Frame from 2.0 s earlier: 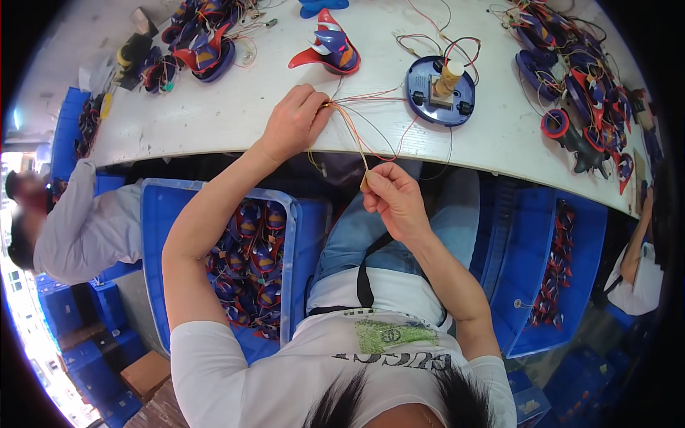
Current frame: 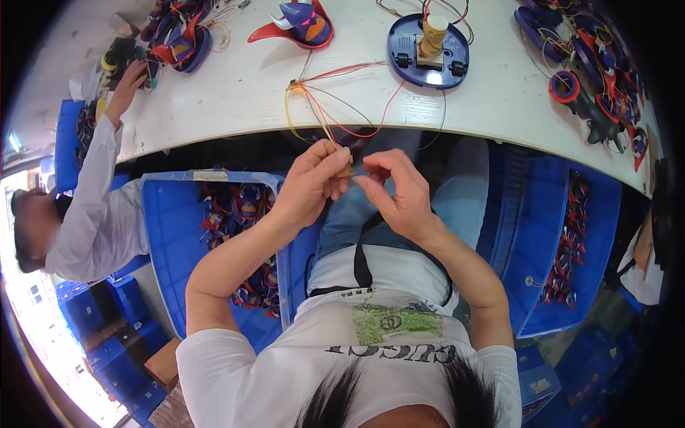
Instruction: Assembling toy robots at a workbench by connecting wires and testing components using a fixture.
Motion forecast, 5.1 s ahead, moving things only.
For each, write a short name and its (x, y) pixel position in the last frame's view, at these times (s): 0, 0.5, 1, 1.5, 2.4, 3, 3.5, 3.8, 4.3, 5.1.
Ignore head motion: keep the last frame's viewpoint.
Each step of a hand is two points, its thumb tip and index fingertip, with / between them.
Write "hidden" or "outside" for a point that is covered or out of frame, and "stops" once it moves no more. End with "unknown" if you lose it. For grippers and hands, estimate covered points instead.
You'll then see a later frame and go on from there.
purple horned toy head with red collar: (302, 24) (302, 24) (302, 24) (302, 24) (302, 17) (290, 19) outside (391, 8) (409, 18) (121, 115)
round purple toy base: (427, 52) (427, 52) (427, 52) (428, 43) (426, 34) (426, 34) (426, 34) (426, 34) (430, 49) (140, 112)
wire harness with small circuit boards: (317, 111) (321, 111) (319, 100) (319, 100) (338, 80) (317, 96) (392, 60) (450, 27) (466, 20) hidden
test fixture with cylindrical handle: (431, 42) (431, 42) (431, 42) (430, 59) (518, 49) stops
left hand: (344, 153)/(345, 162) (347, 156)/(347, 168) (342, 154)/(328, 128) (431, 92)/(399, 20) (317, 35)/(302, 38) (286, 25)/(297, 25) (334, 1)/outside (397, 26)/(394, 12) (420, 51)/(418, 32) (146, 95)/(150, 90)
right hand: (359, 183)/(360, 162) (362, 180)/(357, 171) (444, 151)/(447, 129) (424, 51)/(429, 33) (302, 100)/(305, 92) (299, 109)/(299, 99) (395, 53)/(393, 36) (449, 37)/(456, 32) (453, 21)/(461, 3) (338, 180)/(342, 162)

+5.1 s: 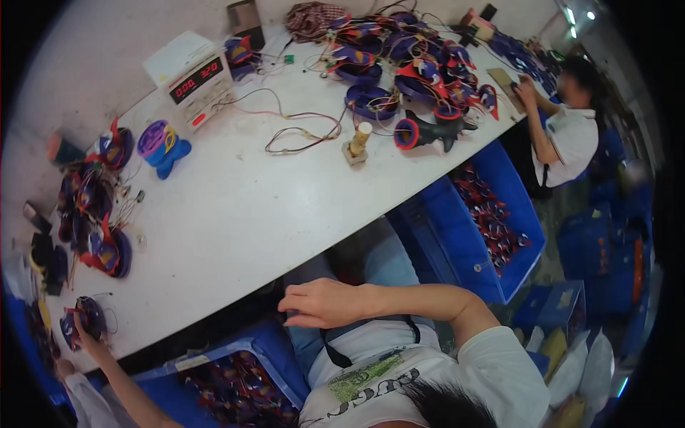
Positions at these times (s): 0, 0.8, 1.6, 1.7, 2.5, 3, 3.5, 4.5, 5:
round purple toy base: (90, 319) hidden hidden hidden hidden hidden (76, 279) stops
test fixture with cylindrical handle: (358, 143) (358, 143) (358, 143) (358, 143) (358, 143) (358, 143) (358, 143) (337, 147) (306, 181)
purple horned toy head with red collar: hidden hidden (348, 27) (347, 28) outside hidden (209, 208) (203, 209) (203, 209)
round purple toy base: hidden hidden (373, 29) (372, 29) outside (477, 36) (305, 205) (297, 191) (299, 191)
wire harness with small circuit boards: hidden hidden hidden hidden (349, 9) (318, 110) (283, 276) (239, 284) (239, 284)
left hand: (86, 300)/(87, 294) (202, 196)/(199, 175) (361, 41)/(358, 28) (360, 41)/(357, 27) outside unknown
right hand: (292, 319)/(286, 305) (423, 99)/(418, 97) (374, 48)/(372, 46) (371, 49)/(370, 47) (453, 2)/outside (498, 70)/(502, 54) (344, 200)/(336, 196) (335, 147)/(334, 138) (302, 185)/(303, 170)

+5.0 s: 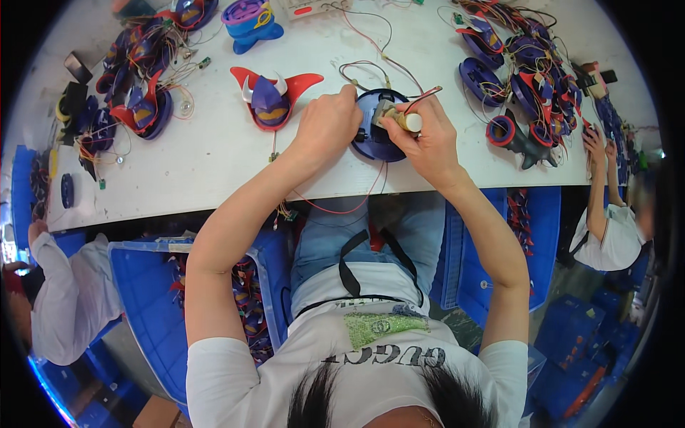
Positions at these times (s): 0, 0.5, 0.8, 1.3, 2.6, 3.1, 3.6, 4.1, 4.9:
test fixture with cylindrical handle: (400, 120) (399, 123) (393, 133) (395, 127) stops
wire harness with small circuit boards: (280, 187) (280, 187) (280, 187) (280, 187) (319, 192) (317, 196) (313, 192) (312, 189) (317, 188)
left hand: (352, 109)/(346, 100) (356, 116)/(349, 108) (357, 117)/(351, 109) (280, 153)/(263, 153) (296, 243)/(291, 229) (304, 240)/(308, 229) (307, 234)/(310, 227) (307, 234)/(310, 226) (323, 228)/(320, 227)
right hand: (391, 121)/(401, 108) (392, 130)/(399, 113) (389, 133)/(393, 119) (419, 194)/(426, 173) (314, 236)/(309, 227) (340, 226)/(318, 228) (341, 226)/(324, 226) (338, 222)/(323, 222) (333, 239)/(334, 228)

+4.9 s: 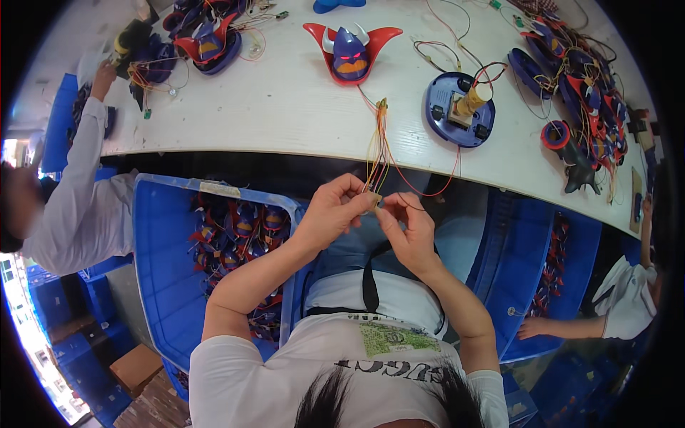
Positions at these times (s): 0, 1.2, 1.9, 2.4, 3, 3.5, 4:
test fixture with cylindrical handle: (470, 104) (470, 104) (473, 114) (529, 117) stops
purple horned toy head with red collar: (349, 55) (349, 55) (349, 55) (349, 55) (362, 51) (462, 100) (176, 107)
round purple toy base: (459, 109) (459, 109) (461, 104) (465, 104) (465, 104) (465, 124) (187, 112)
wire harness with small circuit boards: (379, 148) (363, 144) (363, 144) (363, 144) (399, 127) (436, 159) hidden
left hand: (372, 198)/(369, 198) (374, 199)/(365, 181) (461, 143)/(451, 73) (359, 77)/(313, 46) (367, 59)/(362, 48) (454, 127)/(442, 90) (179, 106)/(182, 98)
right hand: (380, 213)/(384, 202) (387, 220)/(388, 209) (468, 113)/(475, 101) (524, 119)/(541, 103) (417, 119)/(415, 104) (478, 92)/(479, 74) (337, 130)/(338, 105)

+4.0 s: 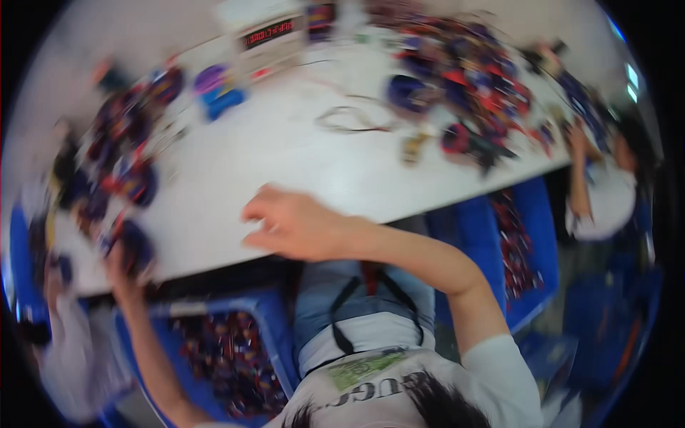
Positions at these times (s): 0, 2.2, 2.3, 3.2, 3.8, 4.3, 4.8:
test fixture with cylindrical handle: (415, 146) (415, 146) (415, 146) (415, 146) (415, 146) (415, 140) (364, 152)
purple horned toy head with red collar: (124, 246) hidden hidden (93, 217) stops
round purple toy base: (135, 248) hidden hidden (107, 224) stops
purple horned toy head with red collar: hidden outside outside (232, 160) (215, 170) (214, 163) (217, 168)
round purple toy base: hidden (555, 64) (561, 63) (373, 188) (349, 167) stops
wire harness with small circuit boards: hidden (528, 25) (533, 26) (277, 228) (247, 223) stops
left hand: (126, 244)/(125, 234) outside outside (241, 179)/(242, 129) (222, 148)/(198, 157) (181, 130)/(190, 154) (322, 168)/(306, 158)
right hand: (258, 237)/(251, 215) (562, 65)/(560, 63) (569, 67)/(568, 65) (398, 187)/(391, 182) (397, 182)/(396, 171) (408, 134)/(411, 128) (362, 156)/(361, 143)

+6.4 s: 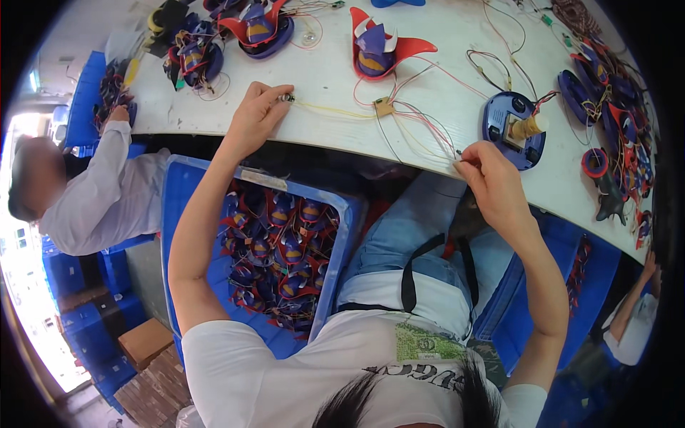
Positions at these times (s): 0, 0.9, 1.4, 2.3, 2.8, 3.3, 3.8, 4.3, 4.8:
wire harness with small circuit boards: (383, 108) (375, 119) (380, 101) (392, 108) (395, 108) (384, 105) (384, 108) (390, 114) (386, 114)
left hand: (283, 107)/(286, 91) (313, 127)/(306, 118) (311, 118)/(304, 110) (355, 134)/(358, 108) (372, 120)/(394, 96) (287, 117)/(285, 94) (311, 127)/(310, 117) (363, 155)/(365, 142) (396, 170)/(403, 161)
right hand: (463, 165)/(465, 159) (389, 124)/(400, 96) (404, 100)/(405, 94) (425, 114)/(422, 91) (473, 154)/(467, 132) (463, 159)/(457, 146) (452, 154)/(452, 147) (451, 158)/(452, 149) (436, 172)/(436, 157)

